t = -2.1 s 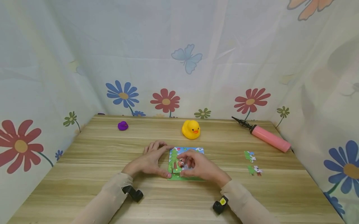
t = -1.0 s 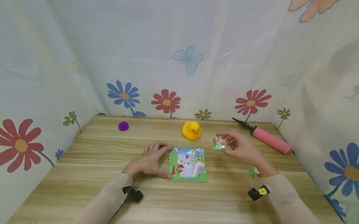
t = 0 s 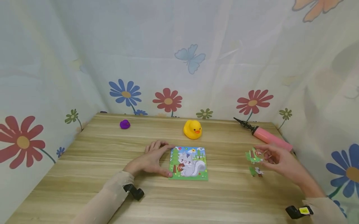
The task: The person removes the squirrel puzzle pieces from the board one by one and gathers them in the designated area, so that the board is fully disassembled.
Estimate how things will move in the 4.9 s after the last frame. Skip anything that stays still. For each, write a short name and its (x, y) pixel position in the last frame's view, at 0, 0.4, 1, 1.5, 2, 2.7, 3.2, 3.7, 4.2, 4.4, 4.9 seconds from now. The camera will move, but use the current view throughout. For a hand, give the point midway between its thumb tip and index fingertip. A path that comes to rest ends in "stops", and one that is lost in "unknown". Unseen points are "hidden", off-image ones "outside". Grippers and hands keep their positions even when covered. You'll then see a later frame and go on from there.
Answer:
green corner puzzle piece with tree trunk: (256, 156) (259, 170) (262, 187) stops
right hand: (251, 153) (254, 167) (256, 183) (256, 183) (256, 183) (255, 165) (241, 142) (210, 134) (192, 134) (187, 136) (182, 147)

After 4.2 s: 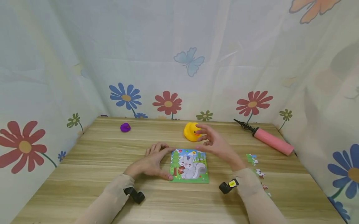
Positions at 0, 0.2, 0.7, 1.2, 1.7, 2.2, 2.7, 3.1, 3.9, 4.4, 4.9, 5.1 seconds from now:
right hand: (191, 136) (187, 139) (182, 149) (181, 156) (180, 158) (180, 158) (180, 157) (180, 155) (183, 155) (183, 157) (183, 156) (182, 154)

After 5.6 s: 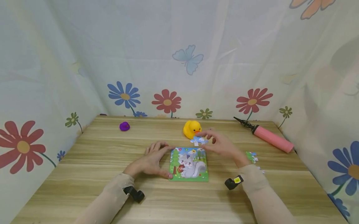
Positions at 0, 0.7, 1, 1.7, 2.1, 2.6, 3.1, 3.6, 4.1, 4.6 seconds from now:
blue sky puzzle piece with squirrel ear: (198, 141) (228, 136) (233, 141) (234, 154) stops
right hand: (194, 141) (224, 135) (229, 141) (228, 152) (226, 154) (227, 154) (226, 154) (226, 148) (214, 137) (194, 142)

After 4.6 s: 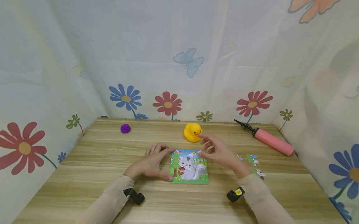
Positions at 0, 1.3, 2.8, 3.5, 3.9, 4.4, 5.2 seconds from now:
gray puzzle piece with squirrel face: (189, 166) (190, 166) (190, 164) (189, 162) (197, 155) (214, 148) (236, 155)
right hand: (194, 144) (184, 164) (186, 162) (186, 159) (193, 153) (210, 146) (231, 151)

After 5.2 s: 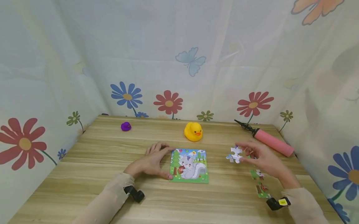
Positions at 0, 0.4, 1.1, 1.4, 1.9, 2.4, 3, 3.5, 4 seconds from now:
gray puzzle piece with squirrel face: (237, 154) (239, 163) (239, 174) stops
right hand: (232, 151) (234, 159) (233, 169) (233, 169) (233, 169) (233, 167) (230, 148) (214, 143) (199, 147)

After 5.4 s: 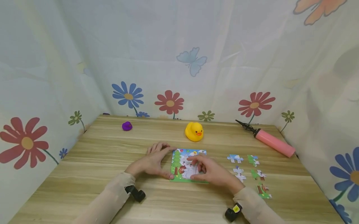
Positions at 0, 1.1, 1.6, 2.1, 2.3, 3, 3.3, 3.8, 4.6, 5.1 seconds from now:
gray puzzle piece with squirrel body: (190, 174) (190, 174) (191, 174) (190, 174) (191, 173) (196, 162) (205, 154) (221, 147) (238, 163) (243, 184)
right hand: (185, 167) (184, 173) (183, 172) (183, 172) (184, 172) (190, 161) (198, 153) (214, 147) (231, 162) (236, 182)

